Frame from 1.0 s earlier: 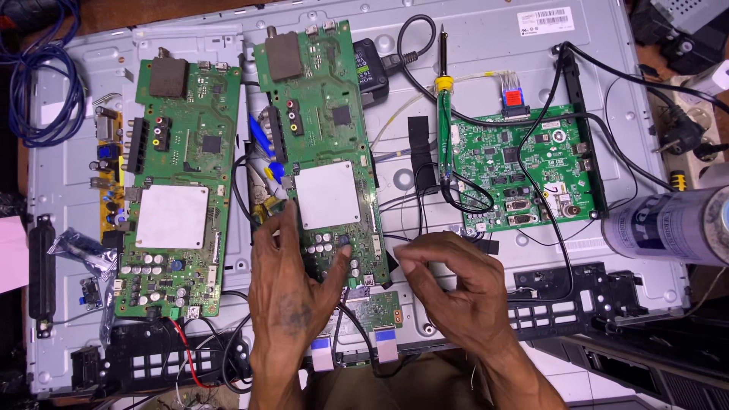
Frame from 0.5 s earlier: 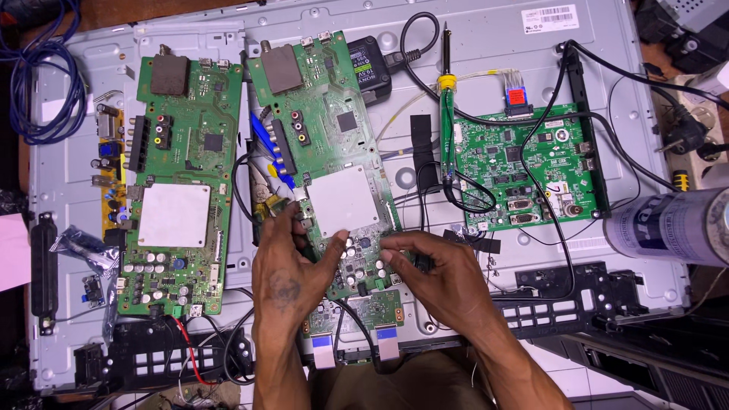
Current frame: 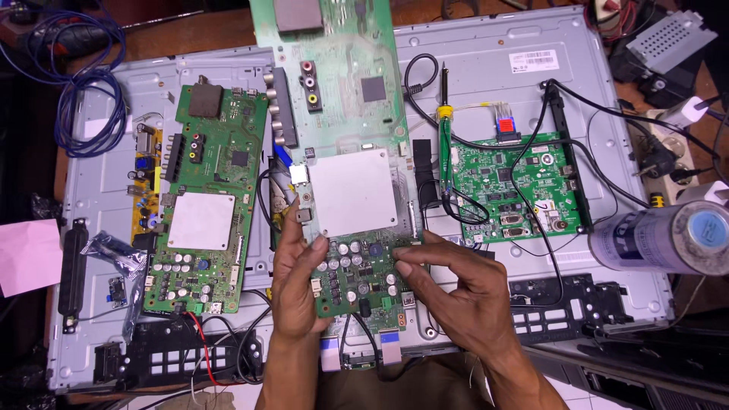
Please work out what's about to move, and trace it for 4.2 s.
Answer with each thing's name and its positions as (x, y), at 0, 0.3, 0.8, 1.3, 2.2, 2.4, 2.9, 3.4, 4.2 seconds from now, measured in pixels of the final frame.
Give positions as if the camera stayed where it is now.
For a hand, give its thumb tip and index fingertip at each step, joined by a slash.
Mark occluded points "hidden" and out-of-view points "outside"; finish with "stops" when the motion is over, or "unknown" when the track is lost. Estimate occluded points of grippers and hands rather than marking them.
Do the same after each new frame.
long green circuit board with white square heatsink: (345, 143) (344, 144) (332, 140) (334, 142) (334, 147) (333, 147) (330, 149) (337, 145) (328, 147)
left hand: (323, 240)/(305, 194) (319, 243)/(302, 196) (314, 247)/(289, 195) (316, 252)/(286, 201) (311, 259)/(288, 204) (310, 261)/(285, 208) (313, 270)/(283, 214) (313, 258)/(289, 203) (316, 270)/(279, 218)
right hand: (401, 270)/(401, 257) (396, 268)/(399, 259) (397, 280)/(400, 273) (402, 290)/(395, 285) (397, 301)/(401, 290) (397, 302)/(401, 291) (395, 298)/(396, 291) (392, 301)/(395, 291) (394, 294)/(397, 283)

